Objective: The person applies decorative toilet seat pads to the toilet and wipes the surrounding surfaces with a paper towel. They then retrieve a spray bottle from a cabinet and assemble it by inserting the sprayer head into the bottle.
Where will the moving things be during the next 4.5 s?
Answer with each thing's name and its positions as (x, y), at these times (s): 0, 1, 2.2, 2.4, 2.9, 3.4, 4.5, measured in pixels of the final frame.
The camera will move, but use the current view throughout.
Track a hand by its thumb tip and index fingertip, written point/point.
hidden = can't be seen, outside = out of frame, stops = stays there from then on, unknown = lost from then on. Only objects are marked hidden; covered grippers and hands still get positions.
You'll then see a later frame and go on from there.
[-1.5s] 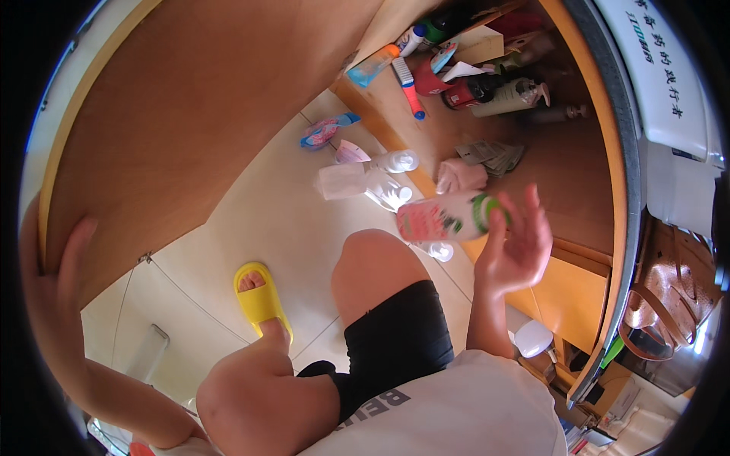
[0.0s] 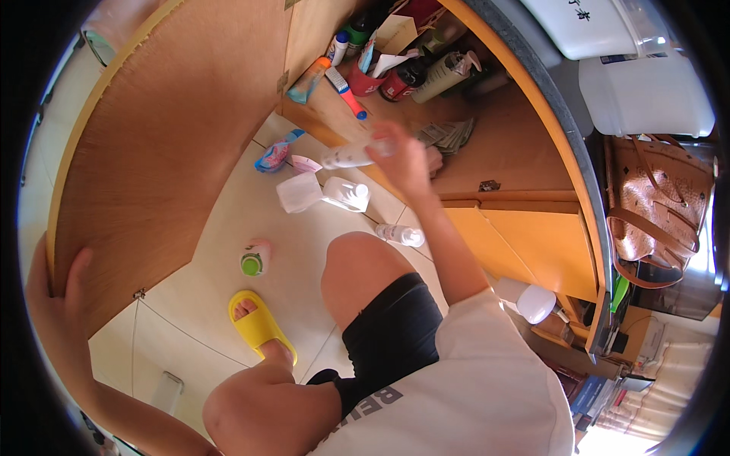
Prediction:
tall white bottle: (354, 154) (459, 106) hidden hidden hidden hidden hidden
squarish white bottle: (346, 194) (346, 194) (449, 110) (445, 111) (454, 107) stops
slim white spray bottle: (400, 235) (400, 235) (400, 235) (400, 235) (400, 235) (397, 195) (433, 90)
right hand: (368, 151)/(378, 125) (491, 80)/(507, 76) (468, 94)/(472, 101) (469, 88)/(468, 91) (400, 209)/(410, 187) (406, 210)/(422, 191) (323, 215)/(319, 182)

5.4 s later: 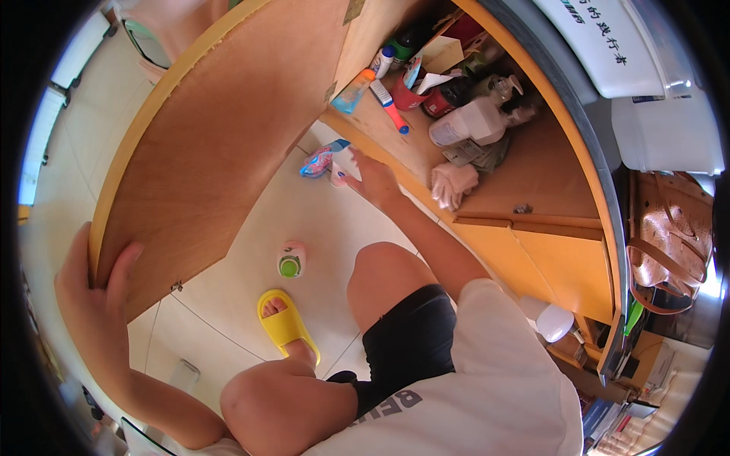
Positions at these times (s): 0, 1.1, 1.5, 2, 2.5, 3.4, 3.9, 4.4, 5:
wooden cabinet door: (211, 142) (211, 142) (211, 142) (224, 141) (234, 135) (424, 184) hidden hidden hidden
pink and white cleaner bottle: (292, 260) (292, 260) (292, 260) (301, 242) (311, 222) (555, 411) (640, 418) hidden hidden
small green bottle cap: (289, 268) (289, 268) (289, 268) hidden hidden (575, 427) (645, 429) hidden hidden
pink Nivea tube: (344, 169) (437, 109) (437, 109) (437, 109) (437, 109) hidden hidden hidden hidden
blue and pink pouch: (321, 160) (317, 166) (426, 137) (448, 143) (448, 143) hidden hidden hidden hidden
left hand: (122, 243)/(100, 234) (124, 243)/(102, 246) (125, 243)/(101, 235) (131, 248)/(110, 243) (133, 249)/(111, 260) (464, 166)/(489, 194) (559, 436)/(562, 385) unknown
right hand: (346, 175)/(351, 151) (339, 159)/(332, 157) (445, 125)/(445, 117) (290, 278)/(278, 270) (328, 252)/(313, 223) (558, 438)/(574, 402) (634, 438)/(647, 411) unknown

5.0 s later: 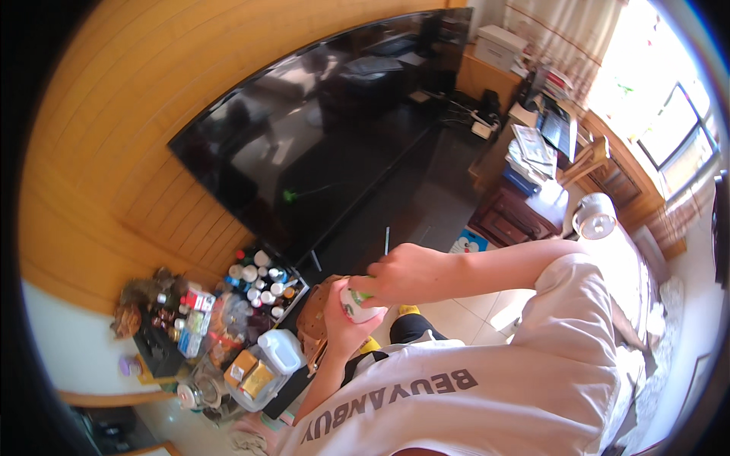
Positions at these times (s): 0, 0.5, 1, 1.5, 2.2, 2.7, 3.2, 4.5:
pink and white cleaner bottle: (358, 302) (406, 240) (389, 248) (391, 270) (389, 264) (378, 245) (385, 229) (398, 198)
small green bottle cap: (406, 260) (412, 207) (417, 228) (413, 237) stops
green sprayer head with tube: (387, 274) (387, 274) (387, 274) (386, 276) (402, 277) (419, 153) (433, 126) (384, 181)
left hand: (383, 311)/(357, 285) (404, 272)/(382, 247) (406, 271)/(376, 253) (412, 272)/(378, 268) (408, 278)/(375, 271) (394, 267)/(367, 259) (397, 253)/(369, 240) (406, 223)/(374, 213)
right hand: (389, 301)/(360, 283) (426, 223)/(415, 216) (417, 235)/(415, 226) (392, 269)/(379, 270) (404, 274)/(388, 273) (417, 163)/(417, 145) (428, 137)/(430, 108) (398, 193)/(372, 174)

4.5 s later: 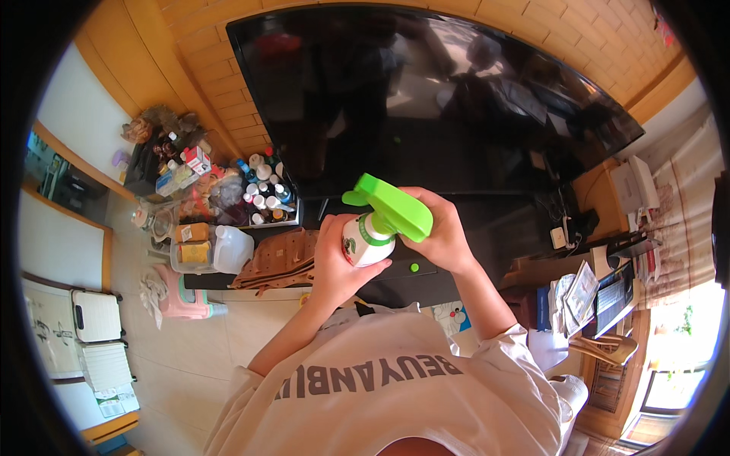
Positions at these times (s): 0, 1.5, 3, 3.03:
pink and white cleaner bottle: (365, 241) (374, 250) (396, 272) (395, 273)
green sprayer head with tube: (390, 207) (428, 229) (465, 273) (467, 277)
left hand: (386, 261)/(364, 225) (390, 275)/(371, 235) (411, 307)/(404, 249) (411, 308)/(404, 249)
right hand: (397, 231)/(392, 189) (421, 213)/(395, 162) (458, 263)/(421, 241) (457, 268)/(419, 248)

